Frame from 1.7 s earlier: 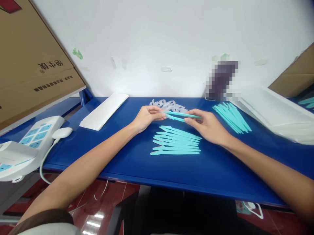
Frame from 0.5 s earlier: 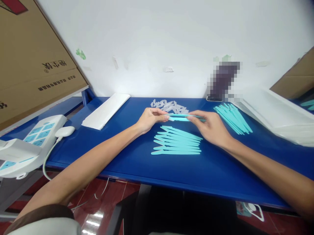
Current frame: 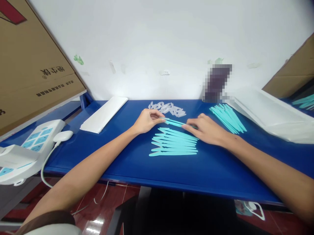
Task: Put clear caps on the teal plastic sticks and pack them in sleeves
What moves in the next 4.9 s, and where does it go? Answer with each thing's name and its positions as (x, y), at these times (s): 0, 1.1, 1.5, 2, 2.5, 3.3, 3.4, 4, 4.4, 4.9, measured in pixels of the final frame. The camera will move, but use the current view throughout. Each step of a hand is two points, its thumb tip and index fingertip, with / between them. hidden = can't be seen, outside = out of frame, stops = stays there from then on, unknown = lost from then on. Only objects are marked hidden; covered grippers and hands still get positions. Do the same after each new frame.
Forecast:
pair of teal plastic sticks: (178, 134) (178, 134) (178, 134) (176, 135) (176, 135) (174, 126) (177, 118) (184, 109) (184, 112) (182, 116)
left hand: (167, 120)/(165, 119) (159, 115)/(162, 116) (155, 113)/(154, 117) (154, 112)/(156, 112) (151, 113)/(153, 111) (157, 118)/(158, 118) (156, 118)/(156, 119) (156, 118)/(156, 117) (155, 117)/(155, 115) (161, 116)/(159, 111)
right hand: (183, 126)/(191, 133) (188, 122)/(189, 125) (179, 134)/(182, 134) (181, 137)/(185, 138) (183, 138)/(189, 138) (180, 132)/(188, 133) (181, 126)/(188, 129) (188, 114)/(190, 119) (187, 115)/(188, 120) (186, 118)/(188, 125)

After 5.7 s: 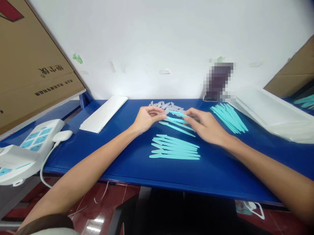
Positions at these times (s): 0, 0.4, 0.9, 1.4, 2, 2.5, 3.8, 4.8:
pair of teal plastic sticks: (182, 116) (182, 119) (180, 120) (180, 120) (178, 120) (176, 123) (175, 123) hidden
pair of teal plastic sticks: (177, 142) (177, 142) (177, 142) (177, 142) (177, 142) (177, 142) (177, 141) (180, 115)
clear plastic cap: (165, 113) (165, 114) (168, 118) (169, 118) (165, 116) hidden hidden hidden
left hand: (168, 118)/(164, 113) (168, 118)/(163, 114) (171, 121)/(169, 118) (172, 121)/(171, 117) (168, 114)/(161, 124) (156, 111)/(155, 118) (154, 114)/(156, 109) (151, 114)/(151, 114)
right hand: (185, 117)/(184, 120) (184, 120)/(183, 123) (182, 120)/(181, 123) (181, 121)/(178, 123) (180, 121)/(179, 124) (178, 123)/(175, 123) (182, 144)/(188, 145) (184, 118)/(182, 121)

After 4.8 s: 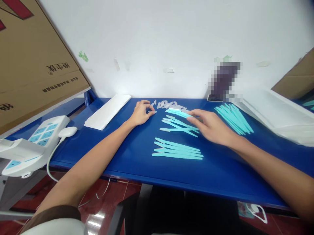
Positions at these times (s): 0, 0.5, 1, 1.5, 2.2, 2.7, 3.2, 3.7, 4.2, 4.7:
pair of teal plastic sticks: (183, 114) (187, 113) (191, 112) (190, 111) (186, 114) (185, 108) (188, 106) (175, 129) (183, 117) (181, 117)
clear plastic cap: (154, 112) (154, 114) (153, 114) (153, 113) (156, 107) (172, 117) (172, 139) (170, 137) (176, 123) (177, 121)
left hand: (154, 112)/(154, 112) (156, 113)/(154, 114) (152, 115)/(153, 116) (153, 114)/(155, 113) (159, 109)/(157, 107) (176, 118)/(170, 116) (171, 107)/(166, 107) (161, 104)/(157, 106) (177, 119)/(175, 123) (179, 124)/(178, 126)
right hand: (187, 117)/(185, 120) (191, 117)/(186, 114) (192, 114)/(194, 120) (191, 114)/(198, 123) (189, 118)/(191, 124) (174, 119)/(176, 120) (180, 117)/(181, 119) (174, 137)/(178, 139) (180, 122)/(182, 126) (180, 123)/(183, 126)

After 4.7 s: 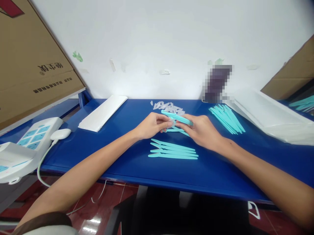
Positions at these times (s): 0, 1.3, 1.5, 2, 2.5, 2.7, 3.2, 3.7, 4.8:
pair of teal plastic sticks: (177, 117) (180, 118) (181, 118) (179, 121) (177, 124) (177, 123) (176, 120) (174, 124) (176, 124)
clear plastic cap: (173, 122) (164, 118) (164, 117) (166, 119) (167, 122) (167, 121) (162, 116) hidden hidden
left hand: (175, 125)/(174, 126) (165, 118)/(165, 119) (166, 119)/(165, 119) (168, 122)/(169, 122) (170, 125)/(170, 124) (171, 124)/(171, 123) (165, 115)/(160, 124) (157, 112)/(155, 118) (160, 118)/(167, 117)
right hand: (176, 124)/(179, 126) (186, 119)/(189, 125) (186, 119)/(189, 124) (182, 122)/(183, 126) (179, 124)/(179, 130) (179, 122)/(181, 130) (181, 121)/(183, 129) (177, 127)/(178, 130) (172, 145)/(173, 144)

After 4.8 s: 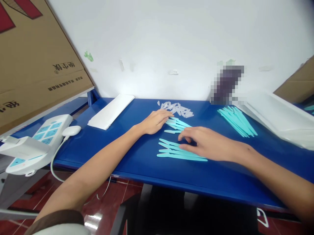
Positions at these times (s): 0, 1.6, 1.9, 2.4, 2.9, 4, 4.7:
pair of teal plastic sticks: (179, 146) (198, 108) (195, 110) (196, 109) (194, 110) (189, 115) (189, 119)
clear plastic cap: hidden (158, 116) (158, 116) (158, 116) (158, 115) (167, 109) (172, 116)
left hand: (168, 118)/(174, 117) (159, 114)/(159, 116) (160, 116)/(158, 115) (153, 112)/(154, 114) (159, 114)/(158, 116) (170, 111)/(166, 110) (174, 119)/(172, 117)
right hand: (181, 146)/(181, 144) (200, 111)/(192, 115) (196, 115)/(190, 114) (197, 114)/(192, 114) (196, 115)/(190, 115) (197, 118)/(190, 120) (194, 119)/(189, 124)

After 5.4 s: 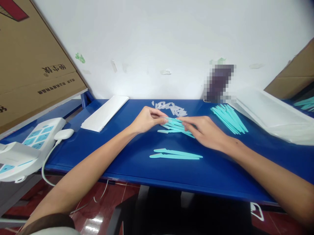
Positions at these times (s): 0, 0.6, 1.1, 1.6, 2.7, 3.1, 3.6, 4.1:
clear plastic cap: (166, 119) (169, 121) (169, 115) (167, 117) (163, 108) stops
left hand: (169, 122)/(168, 120) (173, 125)/(172, 122) (171, 116)/(172, 115) (171, 118)/(170, 118) (165, 109)/(163, 110) stops
right hand: (183, 123)/(175, 125) (180, 124)/(182, 132) (183, 119)/(185, 128) (181, 121)/(184, 128) (186, 117)/(190, 124) stops

